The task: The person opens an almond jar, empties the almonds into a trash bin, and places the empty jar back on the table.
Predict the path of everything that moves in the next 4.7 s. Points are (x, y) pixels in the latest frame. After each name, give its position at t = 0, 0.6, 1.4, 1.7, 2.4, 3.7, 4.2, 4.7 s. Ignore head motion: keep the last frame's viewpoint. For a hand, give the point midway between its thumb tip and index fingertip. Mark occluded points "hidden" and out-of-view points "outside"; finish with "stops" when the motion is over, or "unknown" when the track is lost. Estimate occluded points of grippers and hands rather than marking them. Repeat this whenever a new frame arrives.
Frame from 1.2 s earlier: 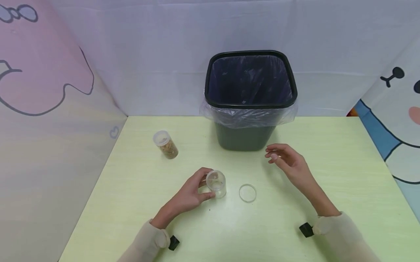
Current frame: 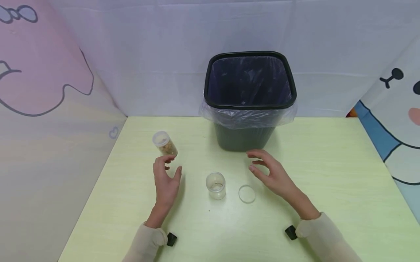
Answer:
small jar of nuts with white lid: (165, 145) (165, 145) (167, 145) (171, 147) (194, 153) (217, 157) stops
left hand: (177, 162) (159, 149) (168, 146) (173, 148) (196, 155) (216, 158) stops
right hand: (248, 161) (242, 163) (237, 160) (235, 159) (227, 156) (226, 154) (225, 156) (223, 158)

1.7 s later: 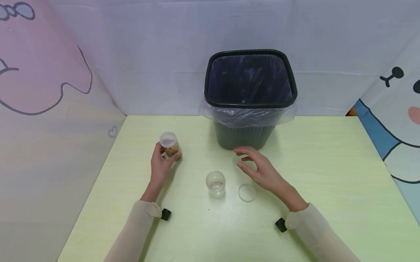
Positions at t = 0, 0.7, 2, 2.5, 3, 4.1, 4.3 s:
small jar of nuts with white lid: (171, 146) (194, 151) (217, 156) stops
left hand: (172, 147) (196, 154) (216, 157) stops
right hand: (235, 158) (227, 155) (226, 153) (225, 155) (223, 157) (226, 151) (226, 152)

